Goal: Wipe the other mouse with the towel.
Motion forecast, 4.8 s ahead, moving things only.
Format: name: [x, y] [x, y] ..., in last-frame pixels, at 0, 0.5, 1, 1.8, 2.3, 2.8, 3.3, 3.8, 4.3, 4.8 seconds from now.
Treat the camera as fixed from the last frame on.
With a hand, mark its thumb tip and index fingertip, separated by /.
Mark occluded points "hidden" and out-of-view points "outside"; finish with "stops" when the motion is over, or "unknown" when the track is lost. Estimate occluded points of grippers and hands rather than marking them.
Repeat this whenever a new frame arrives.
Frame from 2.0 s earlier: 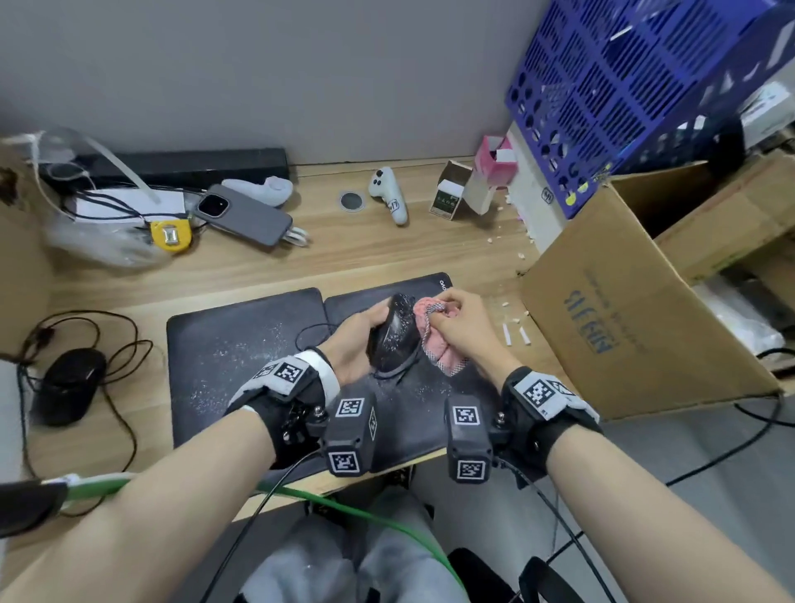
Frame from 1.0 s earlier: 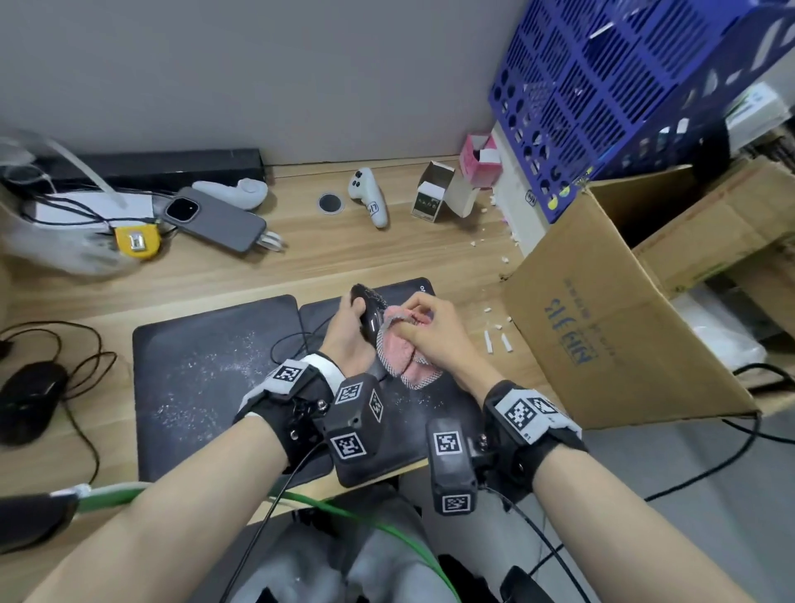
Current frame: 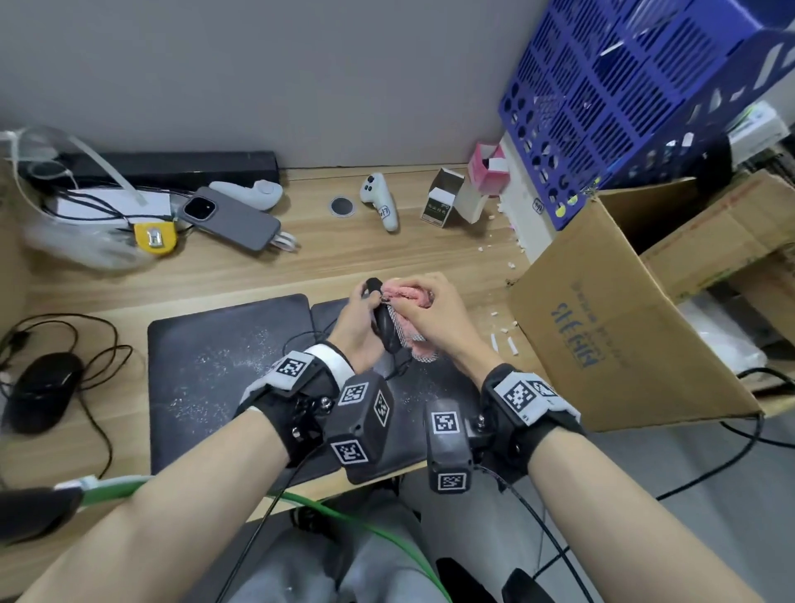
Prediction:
black wired mouse: [383, 318] [390, 315] [389, 318] [365, 305] [381, 345] [381, 347] [370, 314] [365, 320] [385, 331] [364, 292]
pink towel: [410, 321] [417, 312] [423, 322] [396, 330] [395, 320] [401, 304] [411, 343] [380, 311] [389, 281] [382, 338]
left hand: [374, 291]/[387, 285] [379, 294]/[395, 277] [380, 298]/[392, 285] [371, 289]/[386, 279] [381, 310]/[397, 294] [378, 316]/[398, 300] [360, 294]/[371, 276] [361, 291]/[340, 273] [378, 302]/[377, 277] [356, 287]/[373, 290]
right hand: [392, 300]/[385, 284] [395, 294]/[389, 278] [400, 297]/[397, 290] [377, 298]/[375, 293] [379, 288]/[376, 288] [389, 275]/[397, 267] [403, 312]/[408, 311] [363, 304]/[358, 302] [373, 274]/[382, 266] [356, 323]/[359, 313]

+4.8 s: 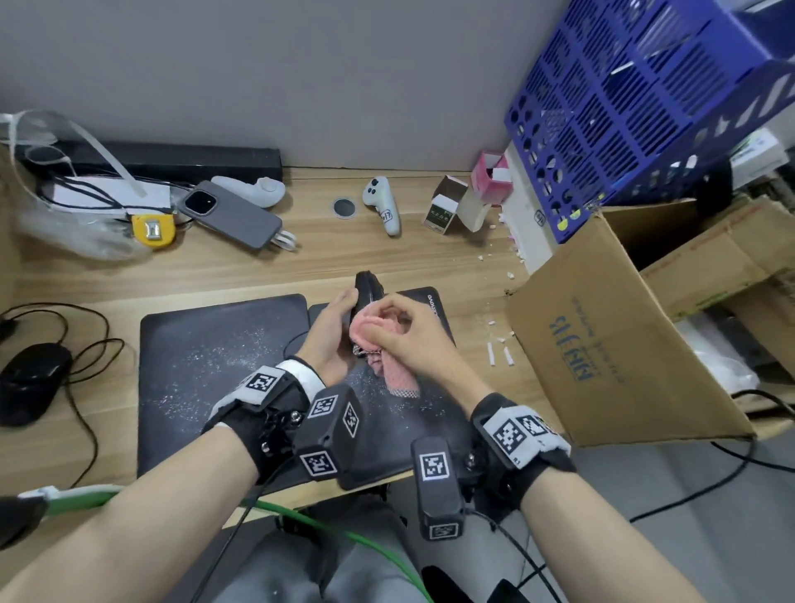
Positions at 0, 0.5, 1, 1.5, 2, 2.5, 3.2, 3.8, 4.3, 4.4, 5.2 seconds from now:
black wired mouse: [365, 296] [376, 345] [350, 299] [351, 316] [354, 285] [349, 295] [353, 297] [347, 300] [340, 296] [341, 299] [341, 319]
pink towel: [383, 344] [401, 301] [371, 347] [376, 316] [372, 325] [379, 335] [383, 332] [377, 333] [365, 329] [366, 333] [388, 320]
left hand: [358, 290]/[374, 295] [381, 315]/[370, 280] [336, 284]/[362, 289] [353, 287]/[368, 282] [350, 284]/[348, 273] [345, 287]/[374, 292] [346, 286]/[354, 261] [337, 290]/[357, 287] [337, 283]/[361, 285] [338, 287]/[361, 286] [344, 297]/[368, 311]
right hand: [357, 328]/[360, 318] [386, 282]/[391, 282] [361, 331]/[363, 326] [366, 278]/[369, 278] [353, 299]/[358, 294] [358, 323]/[362, 314] [365, 310]/[369, 305] [360, 305]/[361, 301] [353, 293]/[358, 294] [352, 299]/[357, 298] [381, 273]/[389, 279]

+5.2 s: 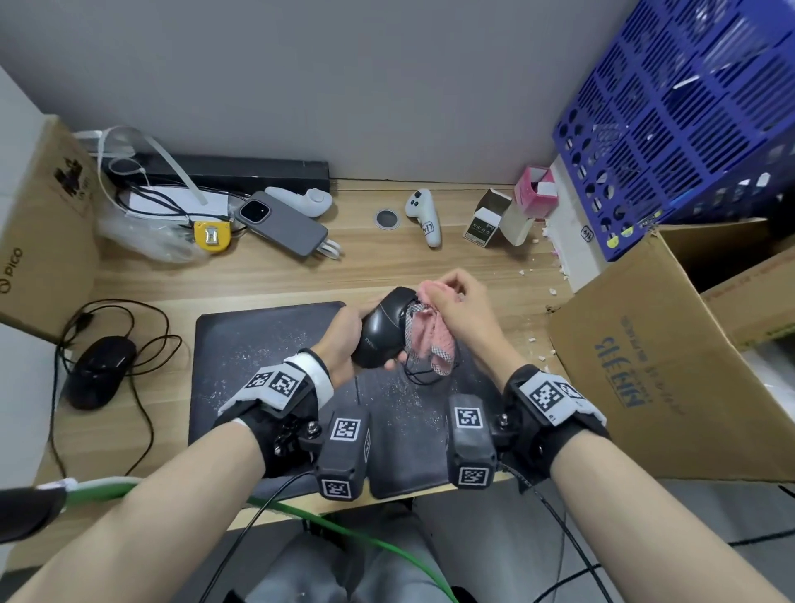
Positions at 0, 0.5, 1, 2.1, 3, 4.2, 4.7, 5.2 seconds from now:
black wired mouse: [384, 328] [363, 294] [361, 303] [367, 314] [359, 315] [374, 316] [368, 295] [369, 267]
pink towel: [430, 332] [430, 347] [398, 331] [390, 294] [384, 297] [409, 296] [400, 307] [394, 357]
left hand: [387, 307]/[410, 322] [350, 286]/[380, 284] [353, 293]/[370, 299] [353, 268]/[384, 284] [364, 277]/[387, 285] [392, 276]/[402, 290] [381, 267]/[391, 283] [356, 250]/[368, 251]
right hand: [424, 285]/[432, 292] [424, 309]/[429, 313] [378, 307]/[382, 306] [383, 276]/[379, 274] [374, 275]/[371, 272] [406, 269]/[395, 267] [393, 296]/[385, 282] [380, 340]/[373, 334]

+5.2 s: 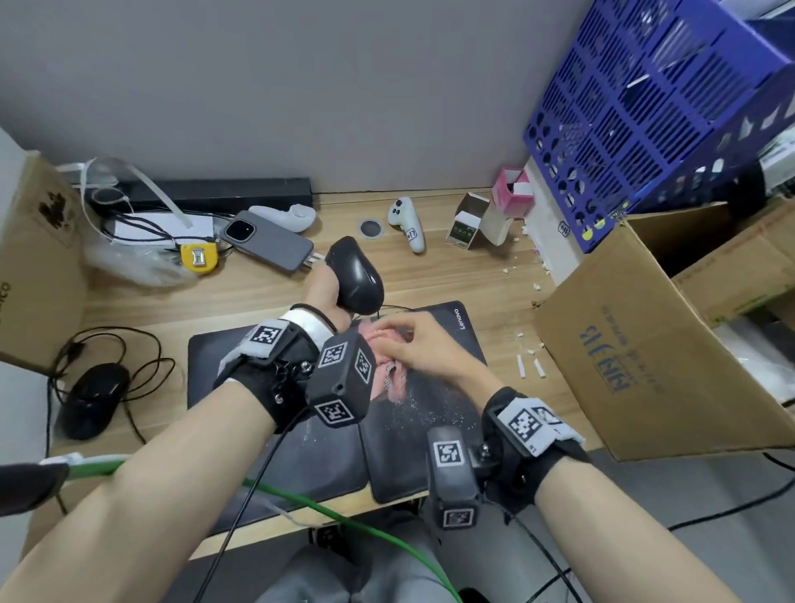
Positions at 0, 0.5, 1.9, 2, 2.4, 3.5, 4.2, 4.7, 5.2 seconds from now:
black wired mouse: [355, 276] [378, 327] [347, 300] [341, 290] [364, 321] [363, 285] [337, 284] [344, 307] [335, 286]
pink towel: [385, 361] [415, 300] [376, 310] [372, 314] [392, 290] [391, 269] [355, 296] [358, 267] [391, 285]
left hand: [341, 260]/[352, 260] [373, 278]/[393, 300] [346, 267]/[360, 274] [331, 267]/[351, 274] [352, 270]/[381, 287] [344, 253]/[389, 257] [334, 252]/[351, 275] [344, 257]/[374, 263] [329, 246]/[354, 272]
right hand: [370, 344]/[362, 339] [401, 274]/[393, 270] [363, 294]/[362, 284] [358, 302]/[359, 289] [371, 261]/[373, 256] [381, 250]/[367, 254] [336, 295]/[335, 286] [337, 269]/[333, 256] [380, 257]/[373, 246]

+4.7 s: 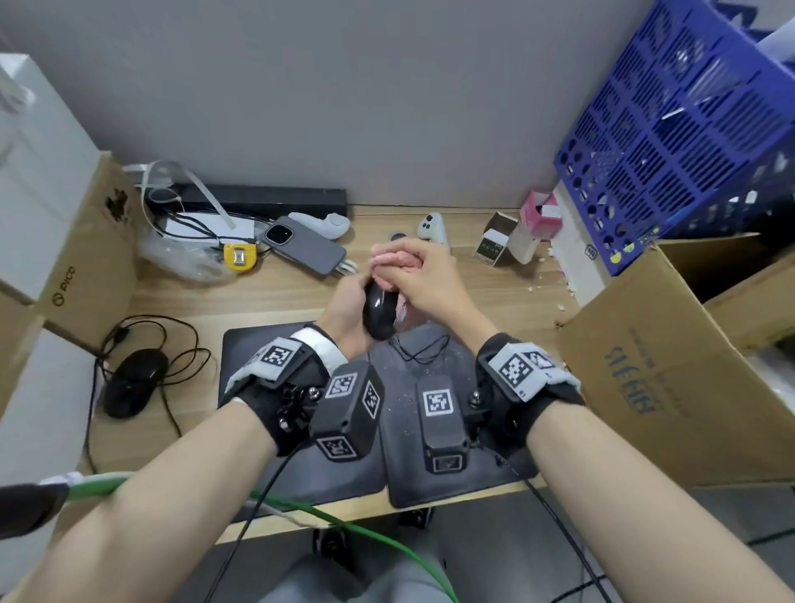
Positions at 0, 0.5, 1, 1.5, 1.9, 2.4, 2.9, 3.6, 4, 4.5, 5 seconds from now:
black wired mouse: [380, 308] [373, 288] [363, 269] [378, 299] [374, 297] [345, 267] [331, 280] [356, 301] [351, 282] [340, 284] [356, 310]
pink towel: [397, 271] [427, 290] [382, 310] [413, 266] [403, 259] [362, 313] [362, 294] [360, 264] [364, 298] [362, 302] [364, 253]
left hand: [384, 262]/[412, 269] [371, 250]/[391, 276] [366, 267]/[387, 286] [395, 264]/[403, 281] [386, 258]/[395, 275] [340, 278]/[365, 293] [335, 252]/[358, 263] [342, 265]/[368, 269] [348, 266]/[379, 276] [329, 262]/[365, 272] [366, 272]/[383, 271]
right hand: [378, 271]/[375, 259] [419, 262]/[412, 252] [361, 310]/[354, 298] [393, 238]/[382, 236] [387, 235]/[378, 233] [349, 321]/[340, 311] [348, 285]/[343, 279] [369, 270]/[348, 263] [361, 306]/[363, 298] [356, 306]/[351, 297] [364, 260]/[357, 252]

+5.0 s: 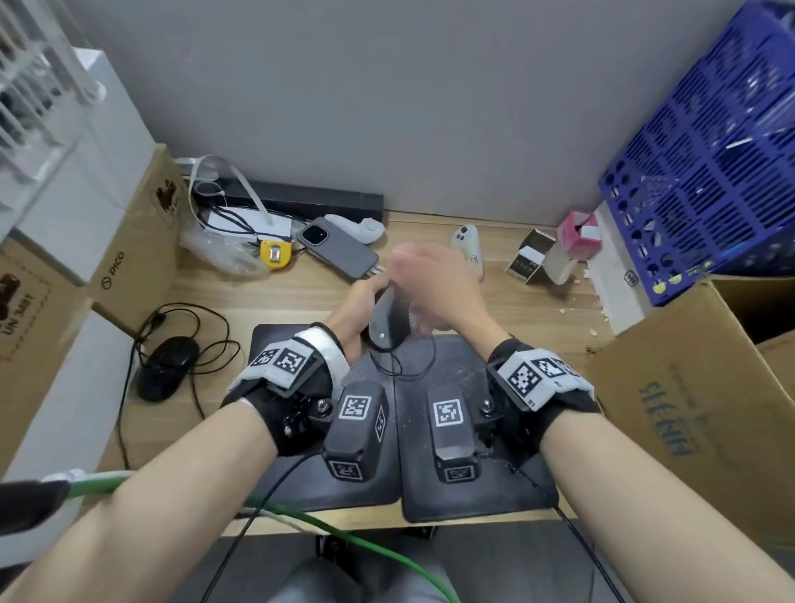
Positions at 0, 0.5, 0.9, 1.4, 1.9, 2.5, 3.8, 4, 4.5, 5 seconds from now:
black wired mouse: [389, 320] [381, 289] [386, 305] [390, 292] [376, 308] [387, 316] [367, 288] [354, 283] [343, 283] [372, 300]
pink towel: [402, 264] [397, 322] [429, 292] [428, 285] [376, 288] [430, 299] [412, 293] [403, 313] [391, 321] [396, 253]
left hand: [403, 282]/[419, 284] [380, 266]/[406, 282] [379, 273]/[407, 282] [378, 262]/[410, 270] [370, 267]/[397, 275] [398, 272]/[403, 272] [363, 256]/[386, 263] [347, 250]/[373, 254] [328, 252]/[362, 257] [355, 255]/[393, 286]
right hand: [402, 271]/[395, 262] [397, 334]/[387, 324] [420, 281]/[414, 266] [421, 276]/[416, 266] [370, 298]/[365, 283] [423, 271]/[407, 282] [410, 270]/[414, 294] [393, 289]/[388, 303] [391, 299]/[383, 311] [387, 240]/[372, 235]

